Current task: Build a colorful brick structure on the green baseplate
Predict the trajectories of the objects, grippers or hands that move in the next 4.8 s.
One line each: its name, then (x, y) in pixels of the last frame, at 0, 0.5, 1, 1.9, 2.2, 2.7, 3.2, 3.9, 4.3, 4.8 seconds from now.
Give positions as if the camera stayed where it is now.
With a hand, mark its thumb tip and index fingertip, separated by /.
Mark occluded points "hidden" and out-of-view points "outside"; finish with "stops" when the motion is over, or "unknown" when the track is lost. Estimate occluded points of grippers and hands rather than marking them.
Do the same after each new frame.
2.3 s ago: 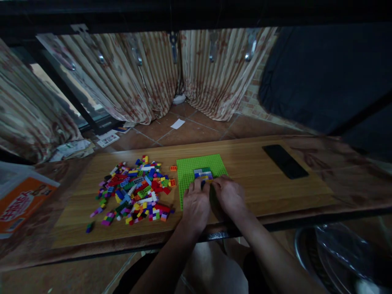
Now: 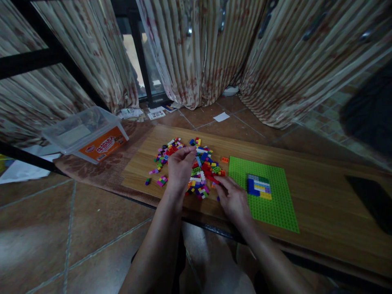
long red brick: (211, 177) (225, 176) (251, 176) (257, 173) stops
left hand: (198, 150)/(198, 149) (223, 167)/(225, 167) (244, 175)/(249, 174) (251, 171)/(257, 173) (250, 171)/(254, 175) (251, 172)/(254, 175) (249, 171)/(253, 170) (204, 144)/(203, 140) (199, 145)/(197, 142) (183, 144)/(183, 141)
right hand: (218, 185)/(211, 178) (232, 181)/(227, 175) (259, 180)/(253, 175) (265, 176)/(259, 174) (265, 176)/(258, 175) (264, 178)/(259, 176) (274, 174)/(268, 169) (264, 173)/(257, 170) (230, 180)/(225, 175) (222, 176)/(216, 169)

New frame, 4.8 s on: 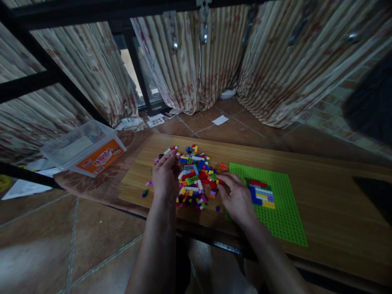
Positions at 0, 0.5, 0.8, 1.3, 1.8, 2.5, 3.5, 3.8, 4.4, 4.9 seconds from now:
long white brick: (192, 189) (191, 189) (191, 188) (222, 174) (257, 184) (259, 184) stops
left hand: (178, 155)/(177, 151) (167, 155)/(166, 152) (165, 156)/(165, 152) (211, 167)/(212, 164) (250, 181)/(254, 180) (250, 182)/(254, 179) (251, 179)/(254, 181) (251, 180)/(254, 181) (234, 165)/(236, 165) (194, 152)/(194, 152)
right hand: (220, 184)/(214, 177) (198, 193)/(193, 187) (197, 189)/(192, 187) (229, 179)/(225, 175) (265, 188)/(258, 185) (267, 186)/(261, 186) (271, 183)/(265, 182) (270, 183)/(265, 183) (293, 177)/(284, 178) (255, 181)/(248, 181)

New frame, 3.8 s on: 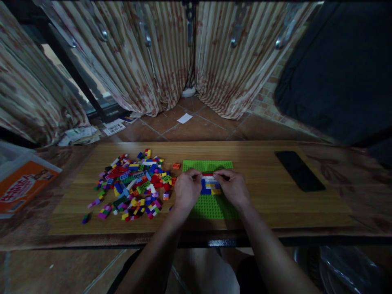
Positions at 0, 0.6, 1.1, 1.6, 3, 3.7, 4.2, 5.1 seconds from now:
small lime green brick: hidden hidden hidden hidden hidden (160, 183) (224, 173) (218, 177)
left hand: (200, 175)/(203, 176) (180, 165)/(184, 164) (131, 162)/(134, 161) (116, 168)/(117, 165) (136, 195)/(139, 187) (159, 190)/(165, 180) (193, 186)/(196, 172) (204, 186)/(205, 174)
right hand: (215, 174)/(213, 175) (226, 165)/(223, 168) (196, 177)/(193, 178) (166, 197)/(162, 194) (157, 188)/(151, 189) (169, 183)/(168, 178) (221, 174)/(223, 171) (220, 175)/(217, 174)

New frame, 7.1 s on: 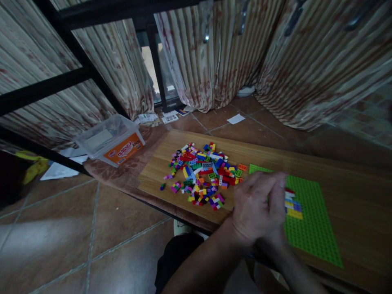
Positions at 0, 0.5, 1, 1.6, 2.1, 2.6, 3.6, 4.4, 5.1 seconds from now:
dark green brick: hidden hidden (188, 184) (191, 181) (193, 178) (228, 185) (322, 204) (302, 203) (294, 203)
left hand: (281, 184)/(292, 178) (260, 178)/(272, 172) (256, 178)/(268, 172) (255, 176)/(267, 172) (252, 175)/(265, 170) (243, 169)/(247, 163) (291, 205)/(297, 191) (282, 203)/(287, 192) (284, 212)/(293, 203)

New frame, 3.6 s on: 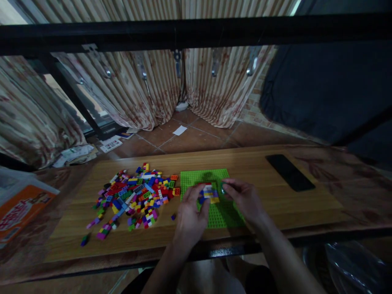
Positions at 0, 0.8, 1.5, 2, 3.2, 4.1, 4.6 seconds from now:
dark green brick: (223, 189) (218, 192) (215, 194) stops
left hand: (206, 200)/(207, 187) (204, 200)/(206, 189) (208, 206)/(213, 195) (209, 207)/(214, 195) (209, 209)/(214, 195) (202, 205)/(201, 188) (196, 204)/(198, 190)
right hand: (222, 185)/(220, 183) (220, 192)/(218, 187) (219, 191)/(217, 189) (217, 192)/(217, 189) (215, 192)/(218, 195) (217, 183)/(216, 185) (216, 179)/(217, 177)

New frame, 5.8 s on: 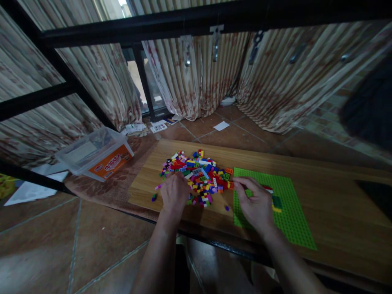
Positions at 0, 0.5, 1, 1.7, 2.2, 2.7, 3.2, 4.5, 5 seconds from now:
long white brick: hidden (229, 185) (264, 198) (270, 205) (270, 205) (272, 205) (270, 204) (271, 208) (271, 208)
left hand: (182, 179)/(184, 181) (221, 188)/(224, 187) (258, 200)/(262, 199) (257, 197)/(254, 189) (263, 198)/(255, 187) (264, 197)/(254, 185) (263, 199)/(255, 187) (260, 198)/(254, 187) (226, 174)/(223, 168)
right hand: (237, 184)/(231, 181) (247, 187)/(242, 179) (279, 202)/(271, 199) (286, 209)/(283, 208) (282, 208)/(282, 210) (287, 206)/(285, 206) (282, 205)/(282, 206) (279, 198)/(273, 193) (276, 199)/(273, 194)

